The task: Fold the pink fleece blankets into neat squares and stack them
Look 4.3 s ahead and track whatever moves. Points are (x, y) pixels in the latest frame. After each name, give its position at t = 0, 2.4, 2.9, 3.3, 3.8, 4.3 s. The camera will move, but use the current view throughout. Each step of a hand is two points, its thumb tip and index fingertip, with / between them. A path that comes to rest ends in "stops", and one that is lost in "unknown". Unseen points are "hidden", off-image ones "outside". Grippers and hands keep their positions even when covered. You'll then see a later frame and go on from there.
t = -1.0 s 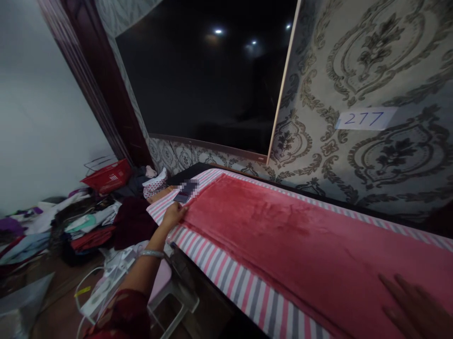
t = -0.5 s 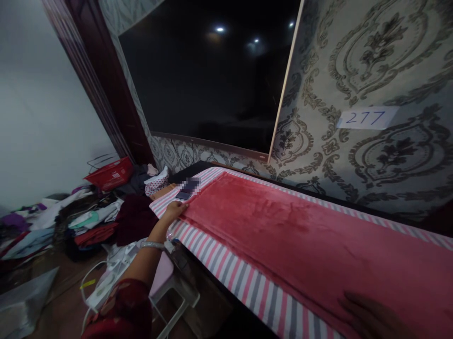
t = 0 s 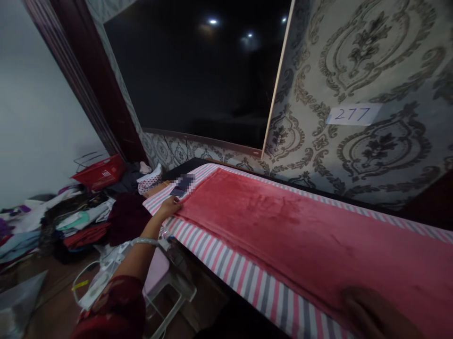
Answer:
pink fleece blanket: (340, 252) (344, 237) (342, 238) (367, 254) (412, 286) (411, 285)
left hand: (182, 204)/(179, 205) (219, 169)/(215, 167) (207, 182)/(202, 184) (205, 186)/(199, 185) (279, 196)/(279, 193) (277, 258)/(291, 234)

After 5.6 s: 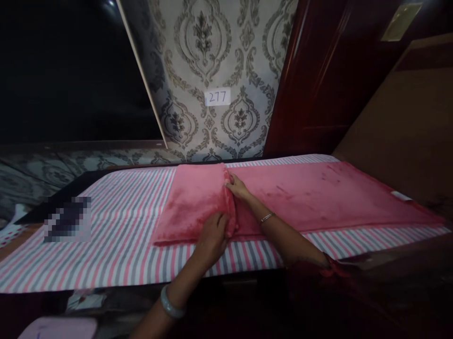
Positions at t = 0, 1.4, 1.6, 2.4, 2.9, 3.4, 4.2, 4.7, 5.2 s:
left hand: (223, 232)/(231, 215) (228, 227)/(234, 220) (212, 193)/(216, 191) (230, 237)/(238, 221) (223, 226)/(234, 217) (223, 232)/(235, 222) (232, 231)/(242, 223) (238, 235)/(246, 225) (197, 176)/(196, 172)
right hand: (223, 183)/(224, 172) (235, 223)/(234, 203) (236, 224)/(235, 202) (238, 225)/(235, 205) (232, 190)/(230, 180) (217, 160)/(220, 160) (226, 164)/(229, 161) (228, 174)/(232, 164) (229, 183)/(233, 170)

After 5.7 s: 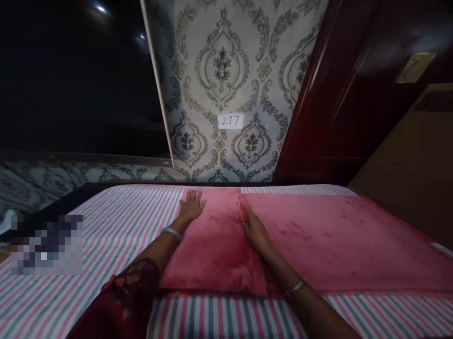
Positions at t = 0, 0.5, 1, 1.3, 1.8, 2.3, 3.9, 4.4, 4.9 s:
pink fleece blanket: (301, 237) (299, 238) (299, 238) (299, 238) (299, 238) (299, 238) (228, 225) (220, 219) (181, 245)
left hand: (203, 202)/(200, 194) (209, 195)/(203, 190) (209, 197)/(202, 191) (209, 196)/(202, 190) (209, 197)/(202, 191) (208, 196)/(201, 189) (173, 280)/(180, 262) (167, 278)/(167, 265) (61, 283)/(58, 282)
right hand: (246, 224)/(246, 206) (220, 202)/(226, 192) (221, 206)/(228, 197) (221, 202)/(227, 194) (226, 200)/(232, 194) (226, 200)/(231, 193) (202, 201)/(204, 206) (205, 183)/(208, 182) (155, 195)/(158, 192)

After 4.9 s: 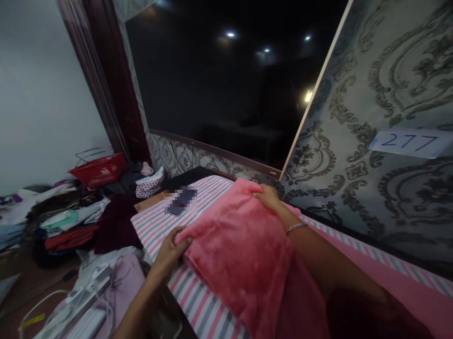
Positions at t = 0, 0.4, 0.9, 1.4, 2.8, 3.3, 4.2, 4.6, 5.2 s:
pink fleece blanket: (301, 282) (309, 282) (337, 301) (385, 334) (385, 334) (385, 334) (385, 334) outside (417, 335)
left hand: (194, 236)/(188, 230) (195, 235)/(188, 229) (194, 234)/(187, 227) (244, 245)/(245, 228) (288, 220)/(289, 210) unknown
right hand: (253, 193)/(256, 191) (255, 196)/(255, 192) (285, 220)/(282, 207) (364, 295)/(350, 271) (397, 320)/(380, 295) (404, 316)/(391, 296) outside unknown

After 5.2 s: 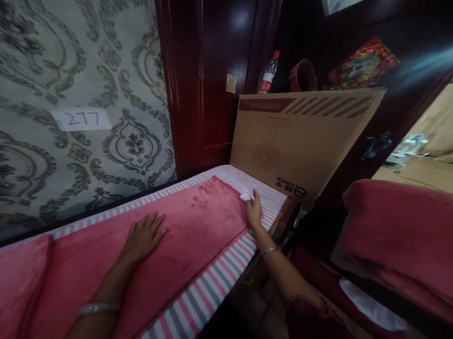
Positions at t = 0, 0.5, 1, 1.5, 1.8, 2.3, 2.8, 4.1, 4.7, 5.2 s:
pink fleece blanket: (134, 259) (136, 256) (136, 256) (136, 253) (136, 254) (136, 256) (133, 256) (83, 285) (75, 297) (61, 302)
left hand: (163, 229)/(163, 216) (162, 229)/(163, 216) (162, 230)/(162, 216) (162, 229)/(162, 216) (161, 229)/(162, 216) (163, 229)/(163, 216) (162, 229)/(163, 216) (158, 229)/(160, 220) (163, 211)/(158, 214) (139, 201)/(137, 203)
right hand: (248, 201)/(255, 187) (231, 214)/(228, 205) (230, 212)/(232, 201) (237, 205)/(235, 202) (245, 195)/(244, 203) (244, 202)/(238, 202) (237, 205)/(243, 199) (185, 242)/(179, 240) (192, 256)/(186, 252) (156, 272)/(145, 262)

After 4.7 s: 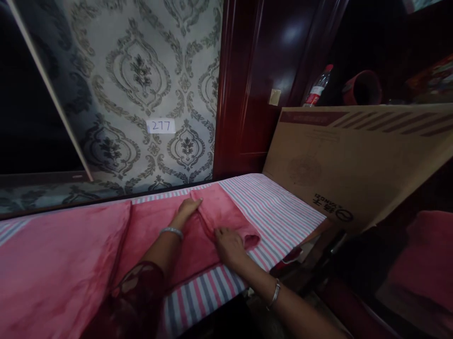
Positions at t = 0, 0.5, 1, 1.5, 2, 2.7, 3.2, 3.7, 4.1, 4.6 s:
pink fleece blanket: (138, 245) (131, 245) (126, 250) (127, 249) (128, 246) (124, 257) (120, 257) (112, 258) (117, 257) (108, 258)
left hand: (200, 200)/(196, 202) (185, 188)/(183, 190) (179, 199)/(176, 202) (182, 203)/(178, 205) (183, 214)/(176, 228) unknown
right hand: (220, 242)/(215, 237) (195, 241)/(187, 232) (184, 264)/(173, 249) (195, 250)/(184, 234) (198, 245)/(188, 231) (181, 266)/(169, 253) (179, 265)/(168, 256) (162, 278)/(151, 262) (157, 277)/(145, 267) (153, 287)/(139, 277)

